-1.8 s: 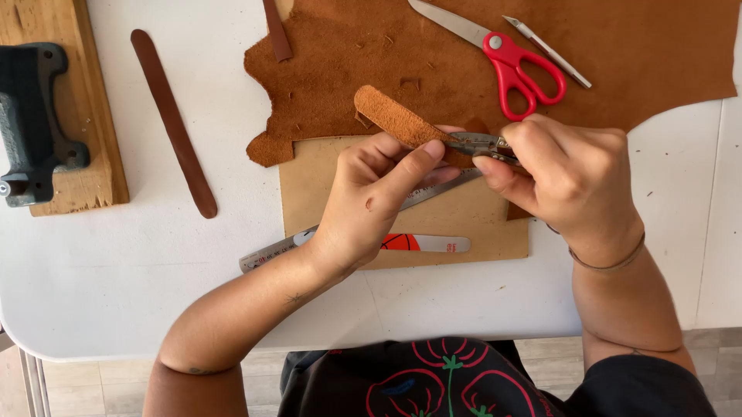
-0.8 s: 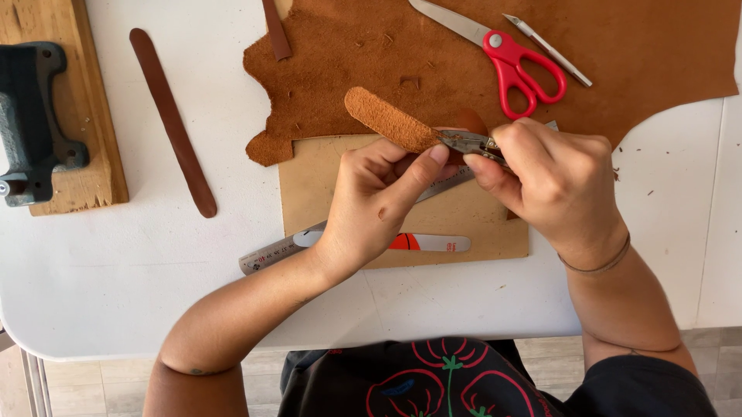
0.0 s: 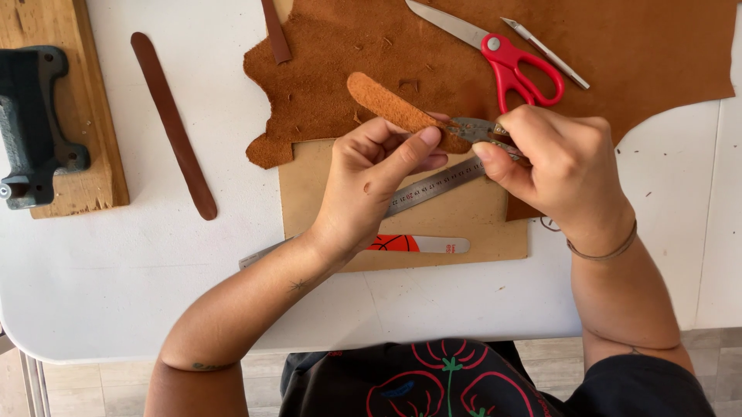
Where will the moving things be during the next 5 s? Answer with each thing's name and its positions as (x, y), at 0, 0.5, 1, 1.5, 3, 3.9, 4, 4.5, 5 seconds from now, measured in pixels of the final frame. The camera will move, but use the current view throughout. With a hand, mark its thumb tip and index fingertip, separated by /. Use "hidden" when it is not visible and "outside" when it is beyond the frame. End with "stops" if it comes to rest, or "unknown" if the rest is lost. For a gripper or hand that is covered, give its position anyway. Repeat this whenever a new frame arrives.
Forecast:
tan suede leather strip: (420, 122) (417, 123) (416, 125) (415, 121) (421, 123) (438, 128) (440, 130) (445, 140) (444, 142)
metal thread snips: (492, 133) (484, 137) (479, 142) (477, 134) (506, 120) (496, 124) (494, 129) (489, 133) (485, 135)
left hand: (432, 136)/(441, 129) (431, 140)/(431, 156) (431, 143)/(435, 159) (428, 137)/(433, 153) (438, 137)/(405, 160) (426, 132)/(429, 144) (426, 131)/(432, 139) (429, 134)/(428, 153) (427, 135)/(429, 162)
right hand: (484, 141)/(512, 139) (472, 145)/(506, 139) (468, 157)/(500, 147) (467, 142)/(496, 139) (464, 179)/(482, 133) (484, 144)/(510, 116) (484, 143)/(508, 126) (476, 138)/(509, 137) (474, 144)/(506, 139)

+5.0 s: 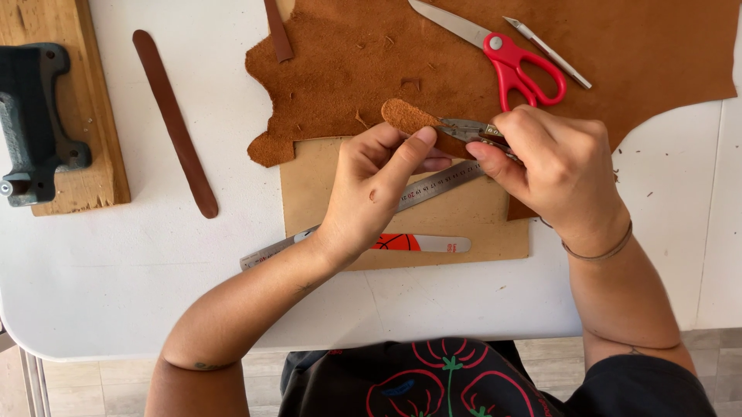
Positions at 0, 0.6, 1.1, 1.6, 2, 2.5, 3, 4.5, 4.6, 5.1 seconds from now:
left hand: (428, 135)/(430, 161) (433, 142)/(448, 150) (430, 132)/(446, 111) (432, 136)/(439, 148) (432, 139)/(439, 145) (436, 143)/(446, 147) (432, 137)/(444, 144) (440, 147)/(453, 155) (440, 147)/(452, 152) (431, 126)/(420, 132)
right hand: (476, 144)/(507, 138) (477, 142)/(505, 142) (488, 139)/(509, 138) (484, 144)/(517, 141) (485, 148)/(517, 147) (481, 150)/(512, 145) (470, 142)/(503, 141) (472, 148)/(501, 146) (473, 148)/(500, 144) (447, 177)/(463, 163)

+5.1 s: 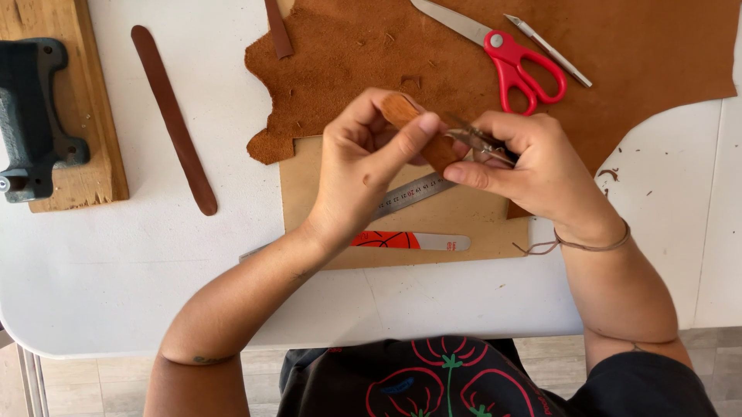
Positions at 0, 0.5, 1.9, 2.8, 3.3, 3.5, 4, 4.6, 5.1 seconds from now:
tan suede leather strip: (438, 151) (456, 147) (452, 160) (451, 157) (457, 162) (460, 163) (449, 135) (419, 122) (382, 119)
metal thread snips: (482, 144) (513, 146) (483, 150) (484, 149) (485, 148) (488, 146) (534, 111) (524, 109) (504, 145)
left hand: (431, 123)/(419, 129) (422, 124)/(428, 121) (432, 151)/(448, 143) (427, 147)/(440, 140) (437, 159)/(450, 151) (438, 155)/(448, 147) (458, 168)/(448, 141) (446, 150)/(450, 127) (438, 158)/(424, 123)
right hand: (446, 175)/(463, 161) (481, 168)/(495, 165) (470, 163)/(496, 156) (478, 161)/(502, 161) (478, 162)/(503, 162) (482, 155)/(506, 159) (494, 103)/(505, 116) (489, 130)/(488, 146) (493, 166)/(516, 139)

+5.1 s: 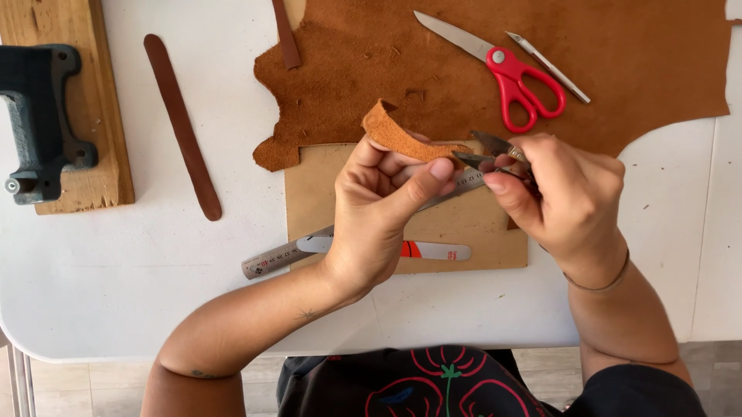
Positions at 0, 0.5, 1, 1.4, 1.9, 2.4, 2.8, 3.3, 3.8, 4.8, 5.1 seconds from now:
tan suede leather strip: (388, 131) (389, 124) (392, 124) (391, 121) (391, 117) (407, 113) (411, 122) (415, 124) (416, 125) (409, 122) (386, 117)
metal thread snips: (506, 158) (489, 144) (484, 149) (488, 153) (488, 151) (497, 149) (492, 150) (489, 149) (491, 150) (519, 153) (502, 152)
left hand: (442, 170)/(429, 136) (436, 151)/(425, 117) (438, 154)/(431, 122) (441, 156)/(438, 123) (444, 158)/(440, 124) (434, 139)/(441, 136) (432, 145)/(440, 141) (435, 146)/(438, 149) (437, 149)/(444, 147) (441, 153)/(443, 138) (437, 158)/(433, 142)
right hand: (495, 178)/(517, 153) (482, 159)/(507, 155) (475, 164)/(504, 160) (478, 167)/(511, 162) (477, 164)/(510, 161) (491, 159)/(521, 162) (485, 162)/(513, 158) (479, 162)/(514, 160) (479, 163)/(511, 157) (484, 170)/(513, 163) (491, 167)/(520, 155)

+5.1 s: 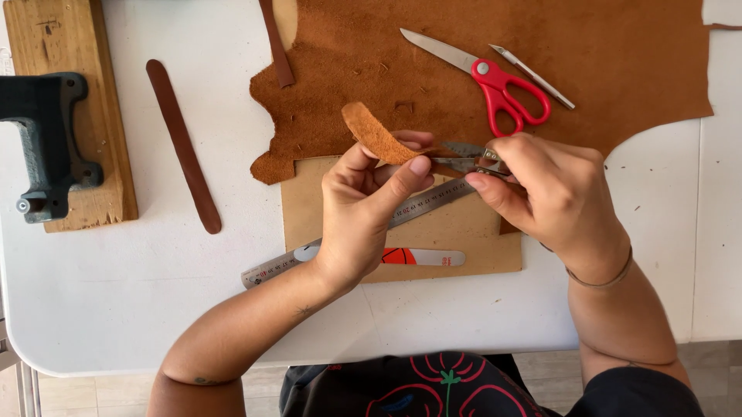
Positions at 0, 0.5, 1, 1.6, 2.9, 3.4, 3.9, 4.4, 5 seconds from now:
tan suede leather strip: (371, 131) (387, 133) (391, 136) (386, 132) (387, 135) (383, 133) (386, 133) (383, 145) (377, 141)
metal thread snips: (485, 160) (486, 168) (483, 167) (483, 163) (478, 162) (477, 164) (484, 162) (519, 155) (491, 166)
left hand: (421, 168)/(417, 152) (430, 173)/(428, 153) (435, 177)/(431, 154) (425, 166)/(421, 153) (425, 166)/(419, 153) (423, 168)/(420, 150) (426, 168)/(421, 155) (436, 174)/(431, 150) (434, 173)/(427, 145)

